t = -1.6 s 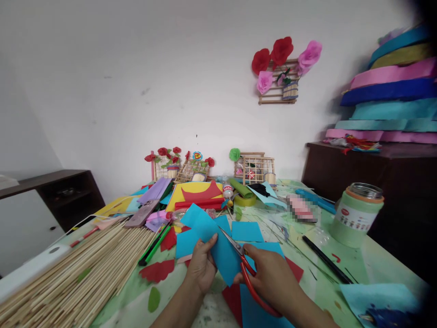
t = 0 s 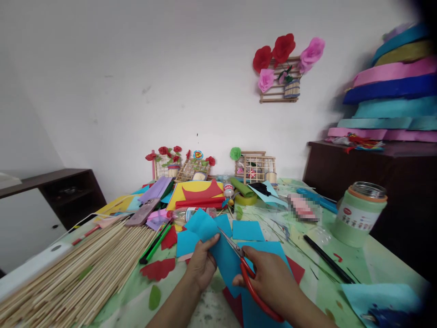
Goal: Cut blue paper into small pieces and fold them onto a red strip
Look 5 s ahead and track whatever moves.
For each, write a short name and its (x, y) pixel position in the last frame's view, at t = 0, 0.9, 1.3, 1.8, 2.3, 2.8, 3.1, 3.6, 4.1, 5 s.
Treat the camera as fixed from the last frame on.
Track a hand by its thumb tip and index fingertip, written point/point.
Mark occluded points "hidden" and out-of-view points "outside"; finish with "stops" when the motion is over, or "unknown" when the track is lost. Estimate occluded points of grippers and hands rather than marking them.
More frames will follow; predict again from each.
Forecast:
wide blue paper strip: (218, 245) (217, 245) (222, 251) (222, 251) (219, 250) (220, 251) (221, 253) (220, 253) (220, 256) (222, 259)
left hand: (220, 233)/(216, 226) (215, 229)/(212, 225) (220, 232)/(217, 230) (220, 231)/(218, 230) (214, 227)/(213, 223) (218, 232)/(216, 227) (220, 234)/(217, 228) (220, 233)/(217, 228) (216, 230)/(214, 226) (223, 236)/(222, 229)

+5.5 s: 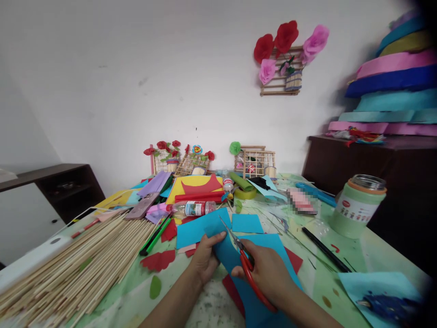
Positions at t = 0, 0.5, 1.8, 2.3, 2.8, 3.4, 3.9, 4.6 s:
red and yellow handled scissors: (244, 256) (247, 249) (305, 248) (321, 249) (318, 252) (316, 253) (309, 255) (308, 260)
wide blue paper strip: (225, 249) (226, 252) (208, 224) stops
left hand: (227, 232)/(224, 222) (224, 228)/(220, 222) (188, 214)/(181, 205) (235, 250)/(246, 244) (234, 247)/(236, 248) (226, 235)/(230, 240) (234, 249)/(238, 252) (235, 248)/(237, 254)
right hand: (232, 265)/(237, 253) (236, 257)/(239, 246) (290, 241)/(289, 235) (308, 241)/(306, 238) (304, 245)/(303, 239) (302, 246)/(301, 240) (296, 250)/(295, 243) (298, 248)/(292, 246)

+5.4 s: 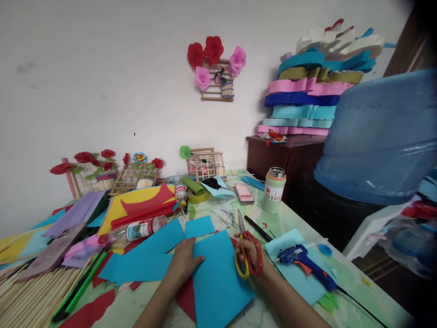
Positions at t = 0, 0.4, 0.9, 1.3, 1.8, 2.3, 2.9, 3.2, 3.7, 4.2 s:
red and yellow handled scissors: (244, 244) (243, 244) (239, 250) (234, 255) (259, 226) (254, 233) (246, 238) (243, 241) (241, 242) (233, 250)
large blue paper sheet: (219, 277) (217, 271) (195, 247) (195, 253) (225, 236) (222, 244) (192, 243) (177, 261) (196, 287) (202, 296)
left hand: (200, 257)/(197, 240) (197, 251)/(195, 241) (167, 244)/(164, 236) (171, 251)/(164, 245) (198, 277)/(198, 273) (196, 272)/(200, 262) (174, 252)/(174, 260) (164, 250)/(167, 251) (185, 264)/(190, 264) (195, 274)/(192, 284)

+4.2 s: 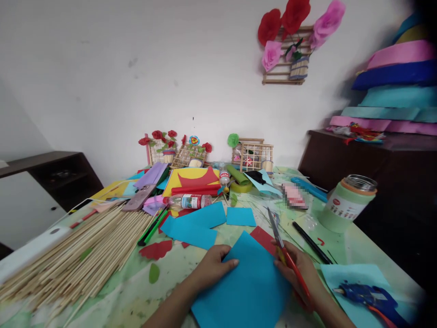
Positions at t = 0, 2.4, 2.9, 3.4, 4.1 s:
red and yellow handled scissors: (283, 255) (255, 275) stops
large blue paper sheet: (244, 284) hidden (201, 238) (197, 236) (203, 239)
right hand: (275, 260)/(271, 245) (241, 294)/(246, 258) (242, 294)/(245, 260) (239, 296)/(243, 261) (240, 293)/(243, 266)

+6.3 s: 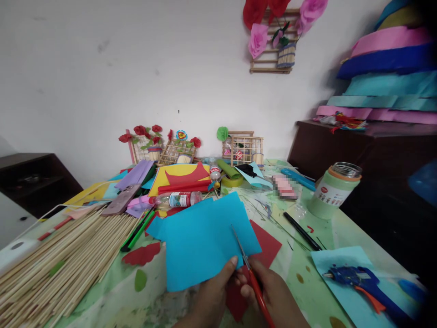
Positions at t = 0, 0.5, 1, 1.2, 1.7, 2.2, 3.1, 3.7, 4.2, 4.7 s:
red and yellow handled scissors: (249, 269) (249, 268) (253, 266) (253, 266) (260, 262) (266, 263) (297, 246) (293, 250) (296, 248) (283, 251)
large blue paper sheet: (210, 241) (211, 244) (214, 248) (215, 248) (219, 255) (220, 256) (168, 215) (178, 252) (178, 244) (181, 240)
red paper rectangle: (256, 258) (256, 258) (256, 258) (256, 258) (256, 258) (256, 258) (256, 258) (245, 271) (241, 242) (241, 242)
left hand: (235, 255)/(237, 269) (236, 256)/(242, 275) (242, 265)/(240, 260) (243, 263)/(241, 260) (251, 277)/(249, 280) (260, 282)/(259, 306) (199, 203)/(200, 204) (242, 236)/(242, 222) (207, 236)/(204, 219) (182, 277)/(191, 258)
right hand: (238, 288)/(237, 273) (237, 286)/(238, 278) (243, 277)/(240, 268) (243, 278)/(240, 272) (252, 270)/(247, 272) (258, 257)/(254, 264) (297, 232)/(284, 235) (290, 236)/(282, 243) (293, 236)/(285, 243) (281, 241)/(270, 237)

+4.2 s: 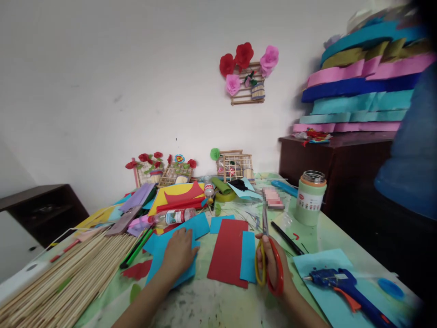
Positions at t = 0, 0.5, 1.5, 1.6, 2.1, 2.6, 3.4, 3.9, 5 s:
red and yellow handled scissors: (266, 248) (259, 254) (260, 247) (260, 247) (274, 245) (278, 245) (228, 263) (231, 279) (227, 283)
large blue paper sheet: (171, 258) (174, 254) (182, 194) (181, 195) (175, 202) stops
narrow blue paper strip: (248, 256) (248, 256) (248, 256) (248, 256) (248, 263) (247, 254) (192, 270) (192, 270) (198, 277)
left hand: (197, 248)/(195, 233) (171, 288)/(182, 270) (195, 195)/(194, 190) (195, 196)/(194, 191) (248, 247)/(258, 248) (241, 242)/(243, 245) (200, 261)/(204, 251) (200, 256)/(200, 261) (202, 265)/(205, 271)
right hand: (262, 236)/(260, 246) (255, 243)/(250, 243) (263, 239)/(253, 240) (263, 239)/(253, 240) (277, 233)/(263, 229) (284, 233)/(267, 231) (219, 277)/(224, 266) (222, 304)/(226, 278) (220, 308)/(224, 289)

